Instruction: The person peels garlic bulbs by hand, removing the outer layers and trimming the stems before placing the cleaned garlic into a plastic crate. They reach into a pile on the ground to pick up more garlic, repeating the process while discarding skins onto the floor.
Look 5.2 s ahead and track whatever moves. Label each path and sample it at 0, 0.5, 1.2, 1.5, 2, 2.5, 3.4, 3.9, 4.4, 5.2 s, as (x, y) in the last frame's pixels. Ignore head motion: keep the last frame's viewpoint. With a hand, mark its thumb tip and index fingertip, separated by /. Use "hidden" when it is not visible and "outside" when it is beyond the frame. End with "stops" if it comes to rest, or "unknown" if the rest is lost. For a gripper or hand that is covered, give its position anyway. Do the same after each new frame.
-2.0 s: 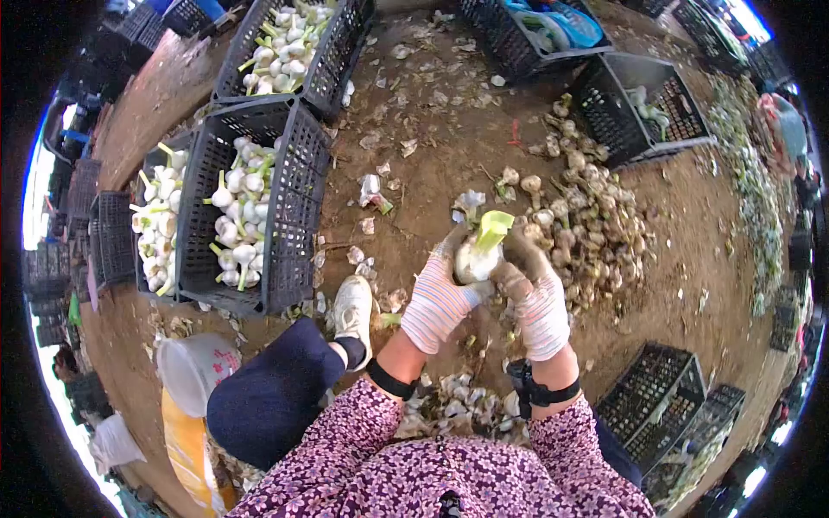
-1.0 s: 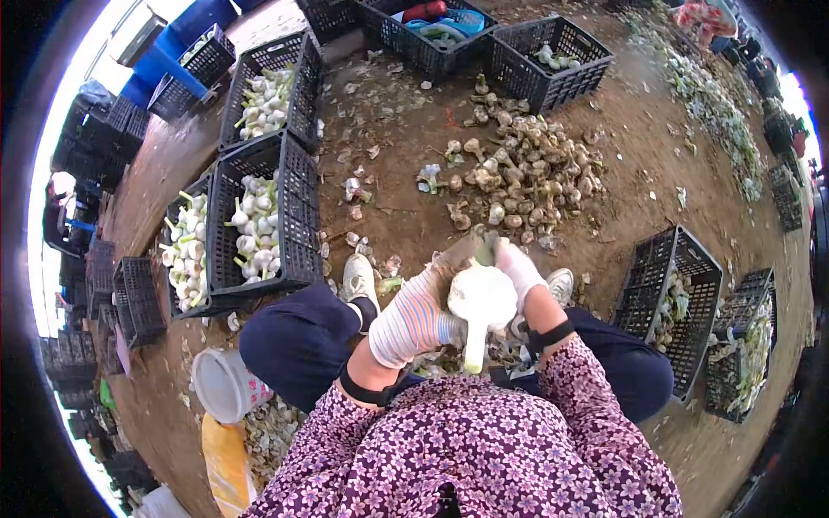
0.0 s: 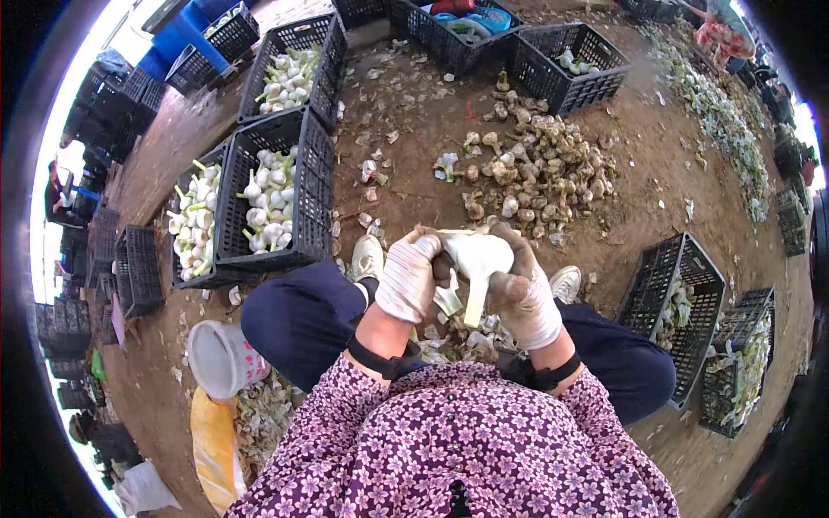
large white garlic bulb with green stem: (482, 258) (481, 257) (467, 252) (306, 169) hidden hidden hidden hidden hidden hidden
garlic bulb with stem: (474, 208) (474, 208) (474, 208) (474, 208) (462, 213) (472, 225) (483, 261) (481, 255) (470, 267) (478, 272)
left hand: (442, 237)/(449, 244) (377, 225)/(390, 220) (432, 239)/(436, 237) (412, 239)/(419, 241) (442, 244)/(425, 222) (478, 256)/(467, 217) (480, 248)/(485, 245) (483, 268)/(476, 239) (484, 272)/(481, 239) (476, 283)/(477, 243)
right hand: (500, 273)/(494, 228) (493, 276)/(478, 250) (481, 260)/(465, 249) (377, 195)/(375, 169) (468, 213)/(468, 211) (468, 222)/(467, 215) (496, 263)/(492, 259) (495, 264)/(486, 253) (499, 247)/(495, 238) (495, 253)/(496, 239)

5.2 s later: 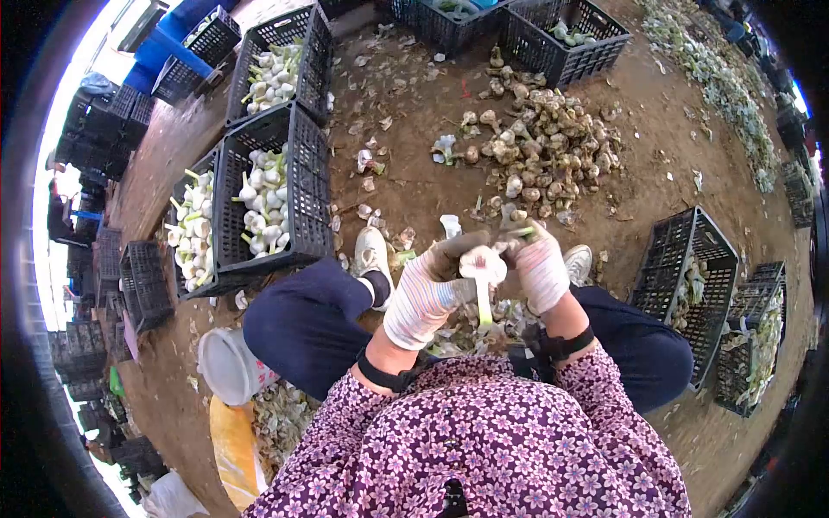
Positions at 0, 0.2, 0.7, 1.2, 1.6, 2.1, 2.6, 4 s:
garlic bulb with stem: (482, 265) (468, 246) (487, 258) (477, 253) (480, 254) (470, 262) (475, 258) (462, 248)
left hand: (479, 283)/(479, 236) (471, 265)/(465, 229) (480, 282)/(471, 235) (482, 272)/(465, 236) (469, 268)/(467, 246) (448, 257)/(454, 259) (460, 265)/(454, 251) (456, 256)/(448, 255)
right hand: (499, 242)/(499, 226) (497, 254)/(489, 211) (491, 278)/(490, 248) (504, 263)/(487, 229) (490, 273)/(487, 234) (485, 280)/(482, 241) (487, 281)/(482, 238) (459, 280)/(451, 237)

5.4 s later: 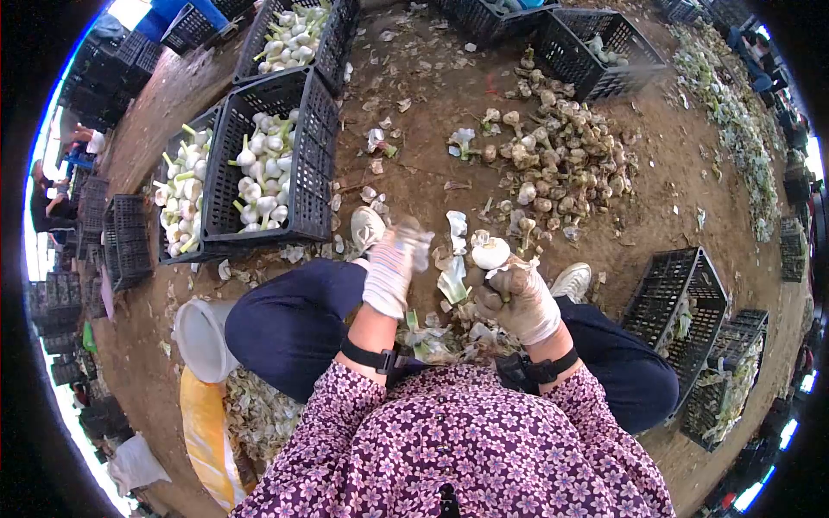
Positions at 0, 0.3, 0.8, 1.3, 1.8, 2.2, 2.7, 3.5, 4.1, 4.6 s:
garlic bulb with stem: (490, 253) (471, 269) hidden hidden hidden hidden hidden hidden hidden hidden
garlic bulb with stem: hidden hidden hidden (504, 165) (493, 212) (485, 254) (475, 260) (484, 254) stops
left hand: (401, 227)/(409, 224) (455, 234)/(452, 232) (385, 139)/(394, 151) (453, 175)/(439, 147) (500, 249)/(494, 188) (505, 293)/(489, 224) (475, 254)/(472, 235) (473, 271)/(467, 237) (451, 248)/(456, 251) (461, 258)/(458, 251)
right hand: (495, 281)/(477, 256) (473, 290)/(457, 254) (520, 202)/(519, 190) (517, 167)/(514, 164) (511, 212)/(500, 196) (512, 270)/(498, 238) (500, 276)/(498, 244) (497, 271)/(490, 228) (489, 275)/(485, 237) (488, 278)/(485, 238)

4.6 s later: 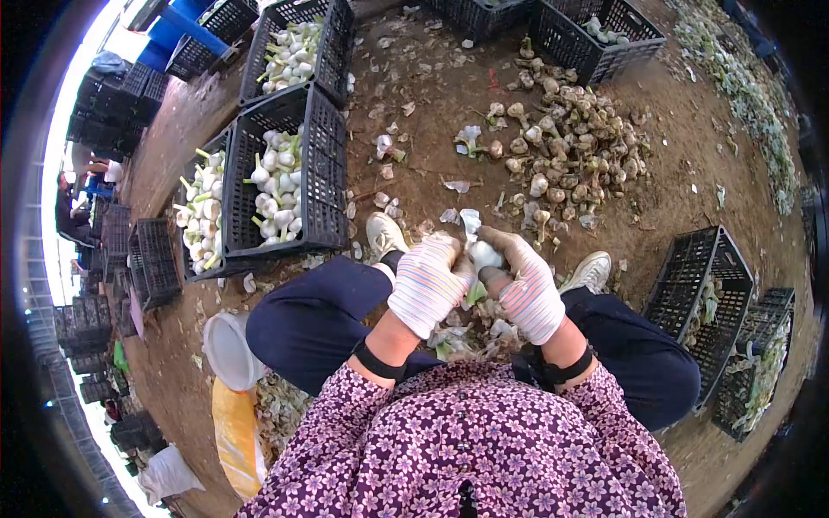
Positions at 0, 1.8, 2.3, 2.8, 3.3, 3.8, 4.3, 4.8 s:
garlic bulb with stem: hidden hidden (508, 181) (511, 236) (517, 268) (499, 271) stops
left hand: (463, 256)/(460, 249) (443, 231)/(455, 228) (474, 232)/(461, 199) (516, 266)/(510, 217) (541, 306)/(520, 243) (516, 288)/(507, 251) (508, 301)/(499, 242) (489, 281)/(483, 272)
right hand: (491, 274)/(484, 234) (406, 159)/(403, 149) (520, 174)/(524, 172) (537, 233)/(519, 215) (539, 274)/(520, 259) (529, 284)/(521, 269) (534, 289)/(516, 242) (518, 287)/(510, 251)

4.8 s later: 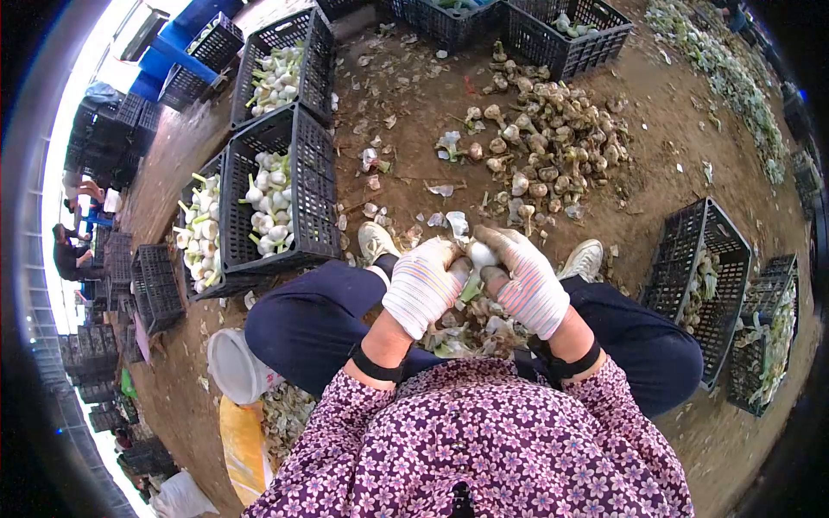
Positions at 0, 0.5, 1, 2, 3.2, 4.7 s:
garlic bulb with stem: (481, 254) (472, 246) (463, 233) (276, 48) hidden hidden
garlic bulb with stem: hidden hidden hidden hidden (474, 236) (459, 250)
left hand: (467, 266)/(461, 259) (452, 245)/(455, 244) (451, 242)/(451, 214) (284, 102)/(296, 103) (479, 252)/(465, 214) (463, 276)/(451, 226)
right hand: (493, 267)/(480, 231) (476, 261)/(476, 229) (482, 240)/(464, 239) (523, 184)/(523, 174) (486, 229)/(479, 218) (474, 263)/(459, 223)

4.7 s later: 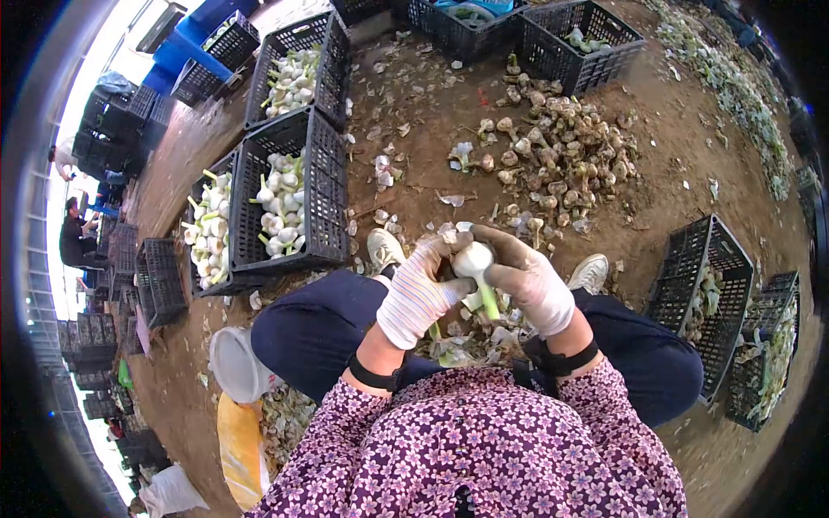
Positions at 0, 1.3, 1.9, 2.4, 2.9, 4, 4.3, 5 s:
garlic bulb with stem: (535, 225) (535, 225) (535, 225) (535, 225) (535, 225) (508, 226) (456, 224) (472, 260)
left hand: (476, 285)/(466, 236) (386, 225)/(396, 228) (410, 238)/(418, 241) (449, 250)/(444, 248) (459, 247)/(461, 237) (455, 251)/(451, 236) (470, 239)/(461, 214) (485, 279)/(475, 247)
right hand: (487, 273)/(474, 233) (482, 277)/(468, 242) (497, 263)/(471, 245) (486, 285)/(463, 261) (490, 282)/(468, 263) (502, 229)/(499, 224) (471, 226)/(462, 219) (490, 270)/(478, 258)

